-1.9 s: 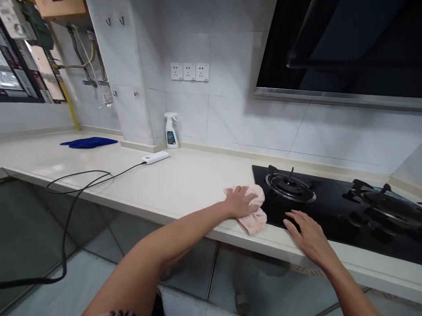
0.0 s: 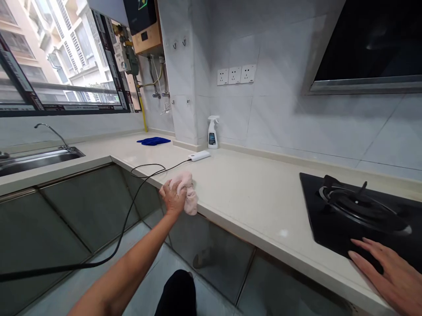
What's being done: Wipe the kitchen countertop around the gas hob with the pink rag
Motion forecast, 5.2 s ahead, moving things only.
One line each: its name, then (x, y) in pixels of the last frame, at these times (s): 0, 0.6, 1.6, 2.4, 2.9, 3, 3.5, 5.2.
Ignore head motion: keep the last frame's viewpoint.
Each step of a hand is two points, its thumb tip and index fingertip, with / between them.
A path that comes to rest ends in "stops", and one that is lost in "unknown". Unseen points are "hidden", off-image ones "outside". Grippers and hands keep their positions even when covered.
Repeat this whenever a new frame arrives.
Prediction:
pink rag: (184, 192) (264, 233) (208, 212) (295, 252) (318, 263) (358, 287) outside hidden
left hand: (182, 188)/(181, 183) (272, 249)/(262, 226) (186, 174)/(189, 175) (266, 209)/(265, 211) (259, 203)/(257, 207) (261, 204)/(259, 207) (266, 208)/(262, 208) (268, 210)/(262, 207)
right hand: (352, 254)/(352, 245) (352, 248)/(354, 239) (187, 203)/(185, 187) (261, 255)/(270, 219) (284, 263)/(294, 237) (322, 287)/(336, 256) outside unknown

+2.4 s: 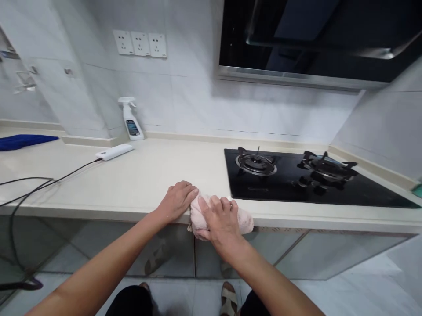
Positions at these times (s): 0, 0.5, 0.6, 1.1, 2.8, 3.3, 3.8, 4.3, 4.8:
pink rag: (221, 217) (235, 217) (256, 219) (312, 223) hidden (207, 257) (222, 271) (209, 287) (196, 286)
left hand: (195, 192)/(197, 194) (189, 189)/(191, 192) (191, 189)/(192, 192) (195, 191)/(194, 192) (197, 192)/(194, 191) (197, 192)/(194, 191) (218, 279)/(212, 236) (200, 251)/(196, 260) (195, 249)/(190, 258)
right hand: (197, 233)/(199, 199) (215, 229)/(218, 206) (241, 231)/(245, 206) (303, 214)/(304, 205) unknown

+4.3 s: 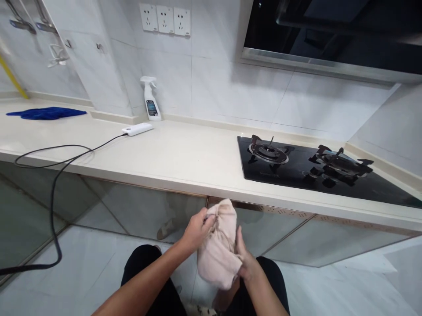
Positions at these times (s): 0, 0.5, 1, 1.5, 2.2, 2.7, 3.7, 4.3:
pink rag: (219, 245) (210, 241) (210, 237) (233, 239) (228, 192) (217, 186) (126, 172) (247, 195)
left hand: (212, 217)/(208, 224) (212, 211)/(206, 220) (206, 195)/(204, 201) (212, 208)/(224, 218) (207, 165)/(206, 171) (252, 192)/(242, 175) (143, 171)/(138, 165) (261, 208)/(271, 200)
right hand: (235, 225)/(216, 231) (227, 255)/(220, 234) (233, 256)/(223, 247) (249, 215)/(236, 208) (253, 162)/(247, 165) (269, 173)/(267, 173) (292, 182)/(291, 178) (291, 184)/(293, 180)

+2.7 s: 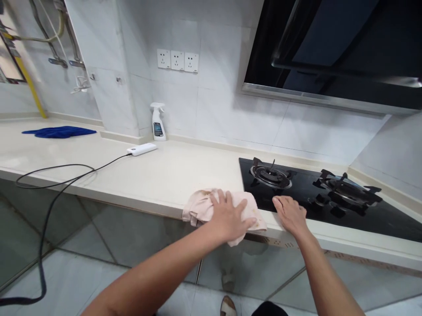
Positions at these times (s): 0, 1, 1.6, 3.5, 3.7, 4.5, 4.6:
pink rag: (219, 212) (126, 194) (251, 223) (142, 199) (158, 170) (229, 161) (230, 164)
left hand: (257, 222)/(246, 200) (144, 193)/(140, 186) (268, 240)/(278, 231) (155, 193)/(156, 184) (169, 169)/(168, 164) (238, 162)/(237, 159) (241, 163)/(239, 161)
right hand: (274, 199)/(272, 199) (300, 209)/(298, 205) (298, 212)/(300, 206) unknown

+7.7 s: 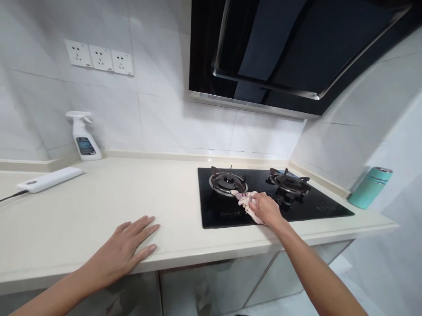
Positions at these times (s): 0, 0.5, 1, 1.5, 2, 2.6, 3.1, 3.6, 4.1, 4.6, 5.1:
pink rag: (251, 205) (254, 197) (257, 191) (247, 204) (261, 212) (305, 218) (179, 241) (186, 210) (190, 209) (92, 265) (15, 241)

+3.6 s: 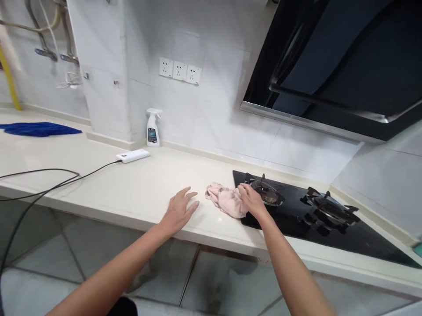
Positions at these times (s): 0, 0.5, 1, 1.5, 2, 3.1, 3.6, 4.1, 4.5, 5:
pink rag: (227, 200) (228, 201) (163, 219) (120, 189) (224, 218) (89, 203) (137, 174) (211, 172) (224, 183) (228, 227)
left hand: (196, 203)/(197, 195) (251, 207)/(242, 198) (174, 232)/(174, 210) (141, 176)/(139, 179) (244, 235)/(239, 215) (115, 191)/(108, 188) (155, 170)/(150, 167) (221, 172)/(220, 168) (237, 183)/(233, 180) (250, 240)/(243, 224)
right hand: (238, 187)/(237, 187) (261, 218)/(258, 214) (261, 222)/(258, 214) (260, 235)/(257, 219) (263, 233)/(260, 219) (264, 239)/(261, 221) unknown

